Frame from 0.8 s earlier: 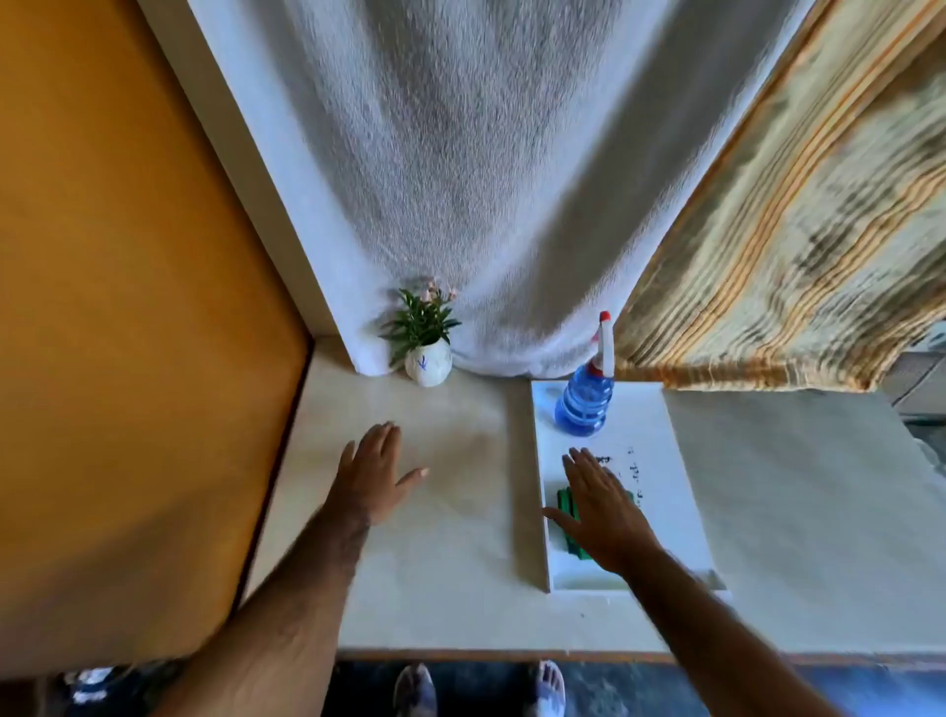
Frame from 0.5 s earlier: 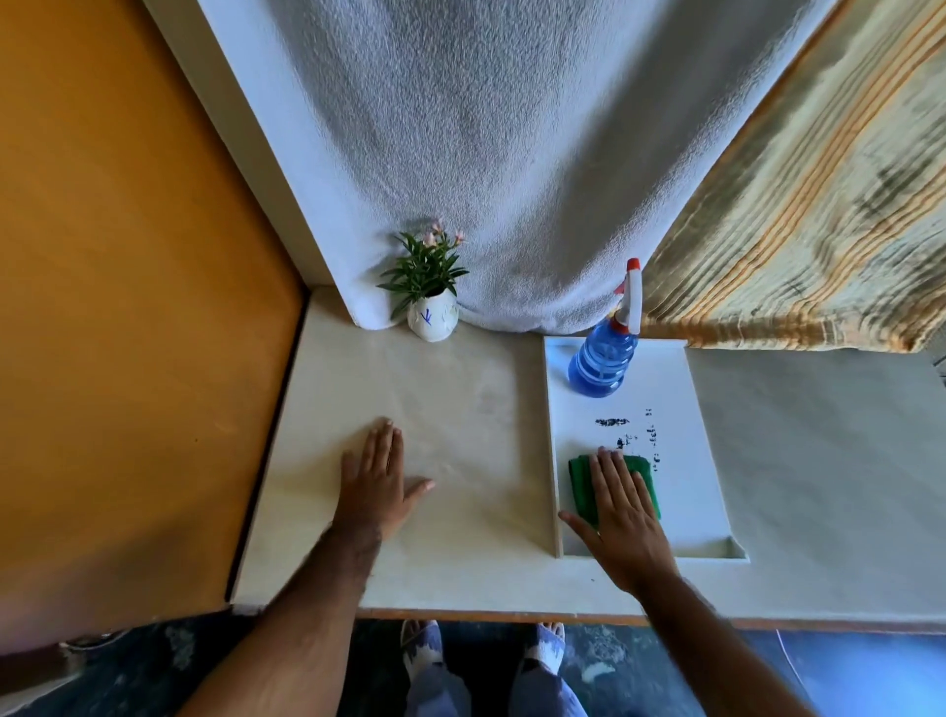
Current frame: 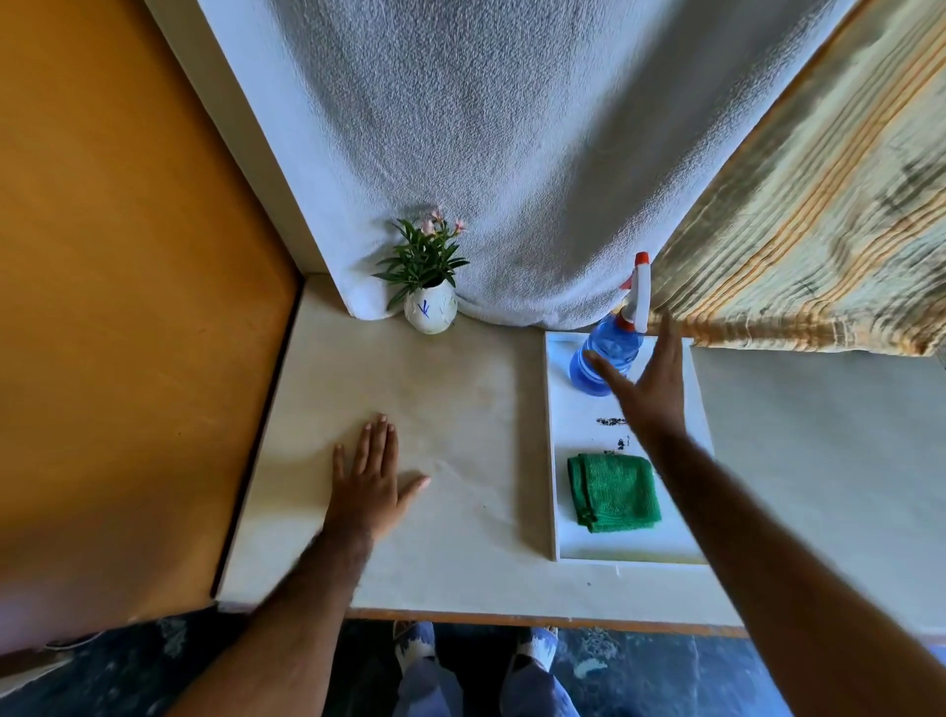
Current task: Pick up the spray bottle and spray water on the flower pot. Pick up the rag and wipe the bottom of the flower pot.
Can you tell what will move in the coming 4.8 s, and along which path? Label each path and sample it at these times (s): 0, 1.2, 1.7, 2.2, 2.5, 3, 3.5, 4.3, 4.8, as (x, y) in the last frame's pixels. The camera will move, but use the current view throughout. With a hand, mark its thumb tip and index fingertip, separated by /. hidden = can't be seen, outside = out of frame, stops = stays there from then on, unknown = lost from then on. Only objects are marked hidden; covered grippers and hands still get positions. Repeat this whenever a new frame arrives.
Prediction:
blue spray bottle: (610, 342) (487, 416) (473, 416) (488, 417) (547, 336) (610, 339) stops
folded green rag: (613, 492) (613, 492) (613, 492) (613, 492) (613, 492) (613, 492) (613, 492) (608, 481) (464, 386)
left hand: (421, 472)/(383, 423) (425, 484)/(389, 447) (423, 482)/(387, 445) (422, 484)/(385, 447) (423, 484)/(386, 445) (425, 481)/(388, 441) (425, 477)/(387, 442) (423, 469)/(387, 442) (423, 479)/(387, 433)
right hand: (589, 358)/(660, 316) (433, 348)/(448, 350) (425, 353)/(443, 364) (461, 358)/(461, 354) (549, 288)/(547, 270) (610, 290)/(625, 275) (584, 333)/(628, 295) (615, 517)/(593, 471) (487, 394)/(464, 380)

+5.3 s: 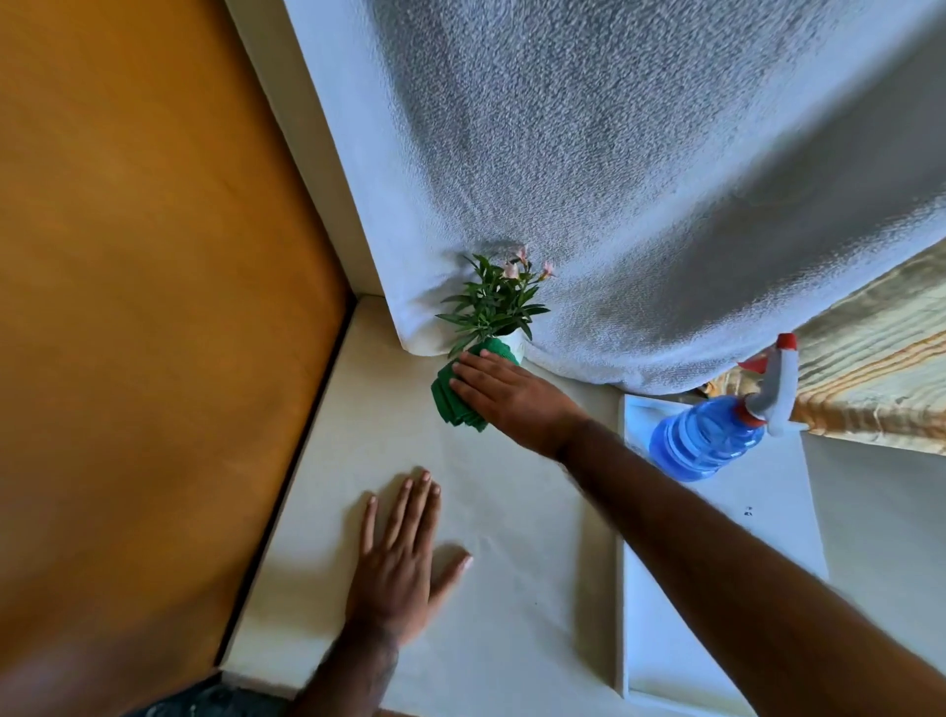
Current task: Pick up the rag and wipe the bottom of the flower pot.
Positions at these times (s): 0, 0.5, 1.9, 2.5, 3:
folded green rag: (473, 384) (461, 390) (482, 385) (468, 408) (619, 482)
right hand: (488, 394)/(463, 376) (488, 398)/(455, 389) (500, 391)/(473, 385) (508, 412)/(469, 390) (637, 494)/(607, 459)

